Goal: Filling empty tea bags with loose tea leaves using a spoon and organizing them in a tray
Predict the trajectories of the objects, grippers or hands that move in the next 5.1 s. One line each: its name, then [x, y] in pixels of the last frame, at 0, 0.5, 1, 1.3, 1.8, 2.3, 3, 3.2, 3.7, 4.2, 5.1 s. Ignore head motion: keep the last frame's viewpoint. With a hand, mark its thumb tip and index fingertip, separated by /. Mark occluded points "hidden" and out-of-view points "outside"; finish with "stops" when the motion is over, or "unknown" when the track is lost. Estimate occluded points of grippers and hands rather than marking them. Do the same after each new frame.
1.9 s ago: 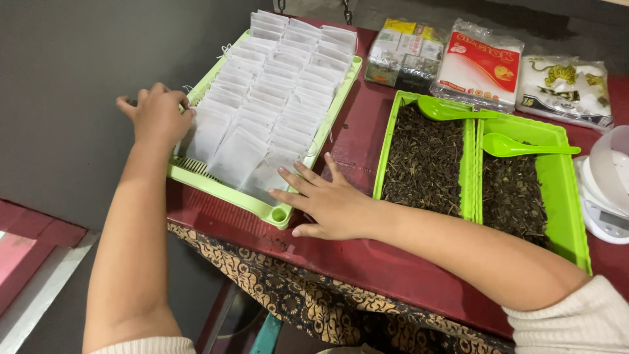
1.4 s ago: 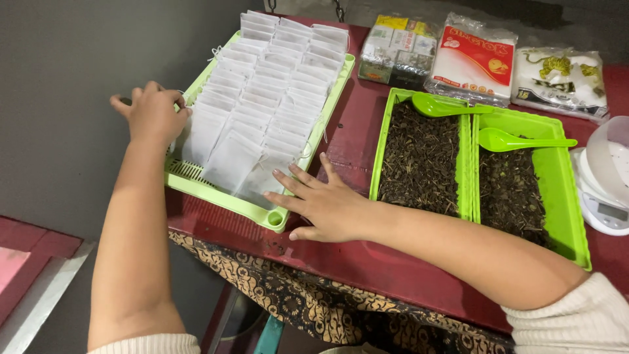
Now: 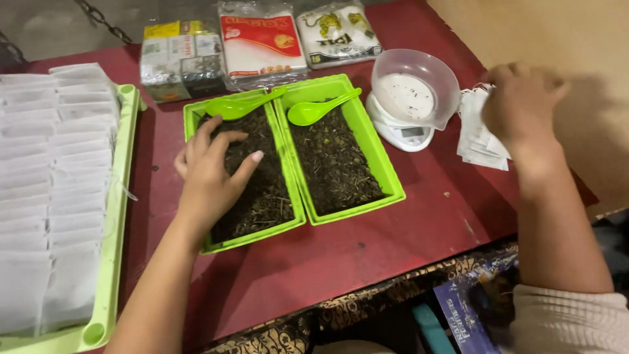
white drawstring tea bag: hidden [499, 125] [496, 123] [472, 94] [262, 175] [238, 150] [243, 157] [241, 154] [245, 150] [254, 154] [249, 151]
left hand: [258, 158]/[245, 140] [255, 163]/[249, 144] [256, 163]/[251, 146] [256, 162]/[252, 148] [240, 156]/[255, 145] [225, 145]/[222, 147] [223, 145]/[228, 145] [225, 147]/[225, 147] [227, 148]/[229, 145] [233, 151]/[233, 145] [222, 145]/[225, 144]
right hand: [509, 98]/[480, 84] [511, 111]/[497, 102] [504, 98]/[495, 100] [494, 74]/[471, 70] [240, 152]/[224, 145] [253, 143]/[257, 133] [266, 152]/[262, 146] [267, 162]/[256, 149] [263, 152]/[268, 144] [258, 149]/[266, 138] [272, 144]/[275, 140]

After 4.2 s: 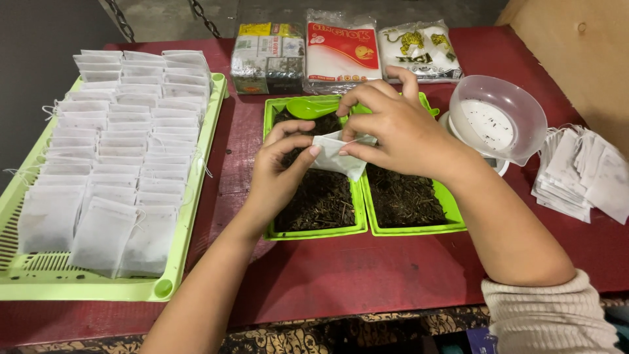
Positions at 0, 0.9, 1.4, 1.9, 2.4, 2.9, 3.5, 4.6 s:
white drawstring tea bag: [337, 156] [333, 152] [331, 145] [327, 146] [327, 149] [328, 155] [346, 160] [338, 146]
left hand: [317, 149]/[318, 144] [310, 142]/[312, 142] [336, 169]/[330, 145] [339, 179]/[328, 141] [340, 178]/[328, 130] [333, 169]/[311, 137] [342, 165]/[338, 148] [334, 131]/[349, 132]
right hand: [342, 152]/[352, 143] [357, 150]/[359, 146] [354, 144]/[357, 140] [352, 148]/[355, 144] [352, 149]/[356, 142] [351, 153]/[357, 149] [361, 146]/[357, 149] [373, 127]/[356, 133]

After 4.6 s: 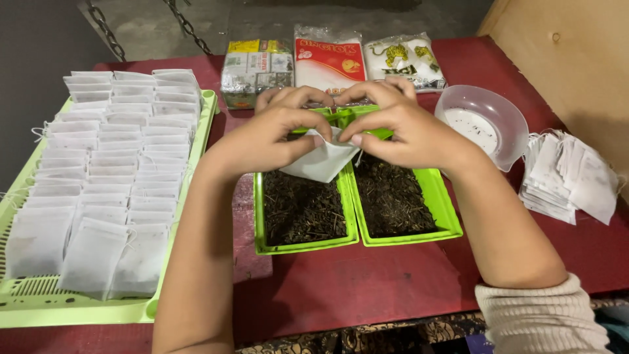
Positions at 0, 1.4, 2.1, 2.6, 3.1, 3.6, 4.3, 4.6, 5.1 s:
white drawstring tea bag: [322, 158] [337, 150] [325, 123] [327, 123] [329, 132] [296, 122] [293, 124] stops
left hand: [318, 144]/[332, 145] [314, 143]/[329, 146] [350, 155]/[323, 75] [335, 149]/[333, 112] [334, 167]/[347, 103] [309, 138]/[314, 111] [307, 142]/[311, 111] [303, 140]/[310, 115] [304, 141]/[309, 117]
right hand: [354, 139]/[339, 145] [354, 149]/[346, 141] [334, 132]/[340, 130] [329, 142]/[326, 130] [337, 146]/[334, 131] [381, 108]/[373, 84] [408, 126]/[409, 118] [390, 106]/[388, 98] [384, 143]/[378, 136]

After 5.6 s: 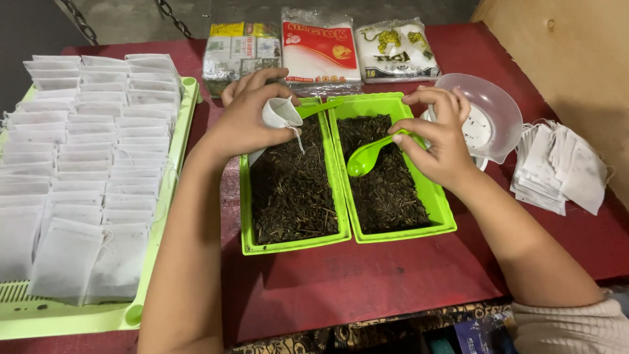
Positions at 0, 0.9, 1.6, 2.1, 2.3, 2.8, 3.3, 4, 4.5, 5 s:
white drawstring tea bag: [278, 119] [280, 121] [291, 132] [297, 138] [294, 137] [291, 131] [280, 114] [278, 117] stops
green plastic spoon: [372, 152] [381, 177] [369, 121] [340, 102] [339, 108] [356, 99] [416, 133] [380, 137] [380, 163] [401, 171]
left hand: [294, 137]/[296, 105] [295, 140]/[297, 108] [306, 149]/[311, 120] [314, 155]/[319, 110] [311, 152]/[316, 100] [304, 148]/[314, 117] [305, 127]/[305, 100] [302, 130]/[302, 107] stops
right hand: [395, 133]/[395, 133] [395, 141]/[392, 139] [402, 80]/[401, 78] [377, 75]/[375, 68] [363, 101]/[362, 94] [404, 99]/[406, 90] [394, 111]/[407, 117] [403, 118]/[406, 115] [398, 142]/[398, 137] [420, 143]/[418, 134]

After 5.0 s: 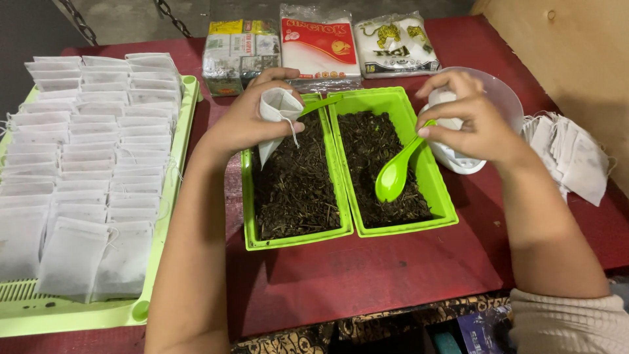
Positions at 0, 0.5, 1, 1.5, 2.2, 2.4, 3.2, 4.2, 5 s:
white drawstring tea bag: [278, 114] [277, 114] [277, 116] [276, 117] [286, 120] [291, 122] [295, 134] [284, 126] [284, 125]
green plastic spoon: [401, 164] [406, 151] [412, 173] [410, 167] [372, 118] [357, 96] [309, 106] [404, 178] [395, 154]
left hand: [300, 129]/[301, 106] [300, 127]/[297, 109] [298, 128]/[294, 111] [299, 130]/[295, 113] [303, 137]/[303, 112] [310, 142]/[312, 119] [314, 150]/[324, 95] [302, 141]/[310, 100] [303, 141]/[310, 104]
right hand: [420, 136]/[418, 127] [411, 147]/[411, 138] [418, 160]/[413, 159] [410, 136]/[408, 135] [398, 72]/[402, 78] [392, 48]/[396, 53] [355, 122]/[360, 105] [424, 154]/[420, 150] [424, 109]/[426, 112]

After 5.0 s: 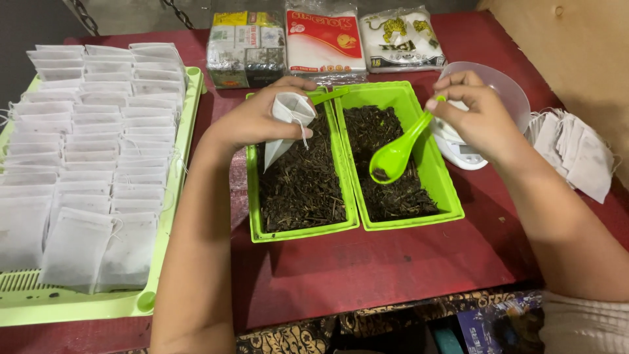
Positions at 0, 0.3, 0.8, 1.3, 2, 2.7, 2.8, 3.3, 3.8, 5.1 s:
white drawstring tea bag: [289, 118] [291, 118] [290, 123] [270, 119] [270, 120] [326, 118] [334, 102] [338, 111] [332, 103] [341, 103]
green plastic spoon: [402, 148] [371, 94] [291, 95] [388, 96] [384, 115] [406, 96] stops
left hand: [308, 135]/[315, 97] [309, 135]/[315, 101] [309, 136]/[315, 93] [287, 120]/[296, 104] [286, 118]/[298, 103] [328, 106]/[346, 64] [339, 124]/[343, 79] [343, 146]/[340, 95] [334, 141]/[337, 100] [338, 130]/[344, 113]
right hand: [430, 104]/[431, 107] [415, 50]/[415, 52] [338, 120]/[346, 120] [416, 61]/[426, 64] [405, 81]/[412, 87] [343, 132]/[353, 122] [352, 117]/[363, 110] [349, 135]/[356, 123] [347, 136]/[356, 124] [354, 128]/[361, 116]

